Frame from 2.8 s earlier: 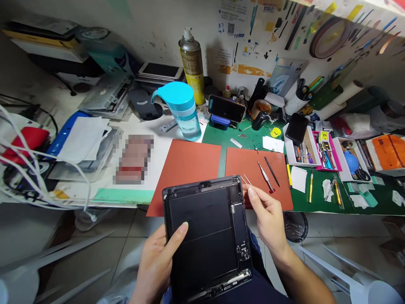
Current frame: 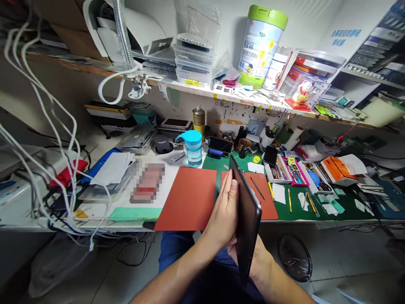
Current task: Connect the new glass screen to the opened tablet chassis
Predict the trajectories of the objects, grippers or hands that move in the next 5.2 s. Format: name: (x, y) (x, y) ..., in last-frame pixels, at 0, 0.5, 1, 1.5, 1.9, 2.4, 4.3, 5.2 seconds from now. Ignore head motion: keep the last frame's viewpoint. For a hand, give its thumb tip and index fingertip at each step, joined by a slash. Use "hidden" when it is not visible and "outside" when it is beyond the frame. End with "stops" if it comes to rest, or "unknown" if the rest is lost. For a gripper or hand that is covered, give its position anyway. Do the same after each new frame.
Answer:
opened tablet chassis: (246, 218) (244, 216) (242, 214) (223, 214) (214, 212) (209, 212) (210, 207) (215, 210)
left hand: (234, 181)/(232, 170) (235, 181)/(233, 171) (232, 180)/(230, 170) (209, 181)/(227, 179) (186, 198)/(204, 195) (197, 205)/(200, 200) (207, 219)/(206, 226) (209, 221)/(216, 233)

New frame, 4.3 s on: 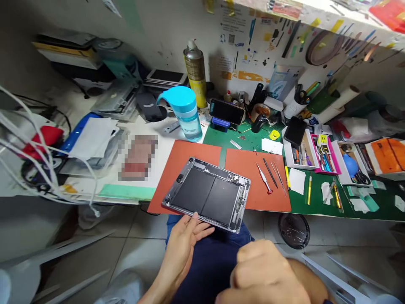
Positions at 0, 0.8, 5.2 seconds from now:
metal tweezers: (278, 176) (278, 176) (253, 174)
left hand: (201, 212)/(202, 212) (204, 213)/(214, 220) unknown
right hand: outside (250, 206)/(249, 212) (258, 176)/(256, 179)

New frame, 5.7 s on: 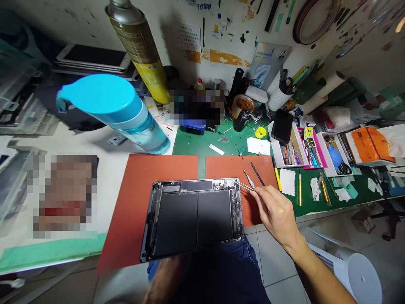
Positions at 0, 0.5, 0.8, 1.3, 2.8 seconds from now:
metal tweezers: (249, 187) (256, 211) (265, 205) (280, 188) (276, 188)
right hand: (255, 196)/(250, 192) (266, 220)/(261, 212) (277, 216)/(272, 209) (286, 198)/(283, 194) (315, 265)/(295, 236)

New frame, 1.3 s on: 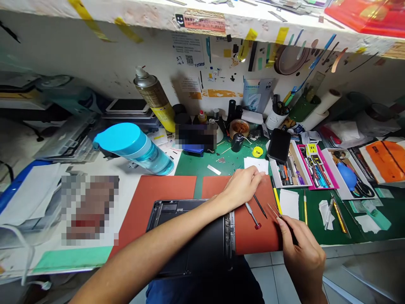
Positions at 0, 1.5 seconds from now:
left hand: (263, 173)/(259, 184) outside
right hand: (281, 224)/(277, 219) outside/(300, 275)

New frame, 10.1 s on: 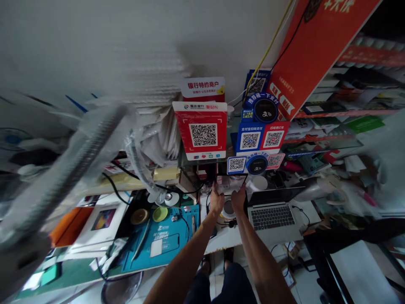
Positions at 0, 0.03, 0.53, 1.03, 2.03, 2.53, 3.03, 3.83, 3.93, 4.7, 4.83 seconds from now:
black-framed glass screen: (229, 183) (229, 183) (226, 222) outside hidden hidden hidden hidden hidden hidden hidden
left hand: (225, 186)/(222, 183) (225, 187)/(221, 183) (211, 247)/(198, 223) outside unknown
right hand: (232, 185)/(237, 181) (233, 185)/(238, 181) (245, 234)/(251, 212) outside/(183, 301) unknown

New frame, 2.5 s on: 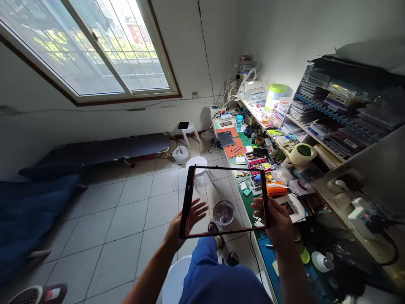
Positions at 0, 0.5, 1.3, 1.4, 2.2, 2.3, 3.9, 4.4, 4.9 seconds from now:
black-framed glass screen: (225, 201) (183, 177) (175, 143) (181, 137) (212, 118) (214, 119) (217, 124) (218, 126) (209, 131)
round white stool: (197, 165) (197, 165) (197, 165) (197, 165) (197, 165) (197, 165) hidden hidden (211, 178)
left hand: (192, 208)/(201, 199) (176, 150)/(188, 160) (166, 131)/(174, 130) (171, 127)/(178, 127) (202, 106)/(211, 113) (207, 106)/(215, 113) (213, 117)/(217, 118) (216, 119)/(219, 119) (207, 122)/(213, 125)
right hand: (267, 202)/(261, 197) (199, 151)/(197, 154) (199, 134)/(194, 136) (203, 136)/(196, 139) (226, 123)/(225, 127) (228, 124)/(228, 127) unknown

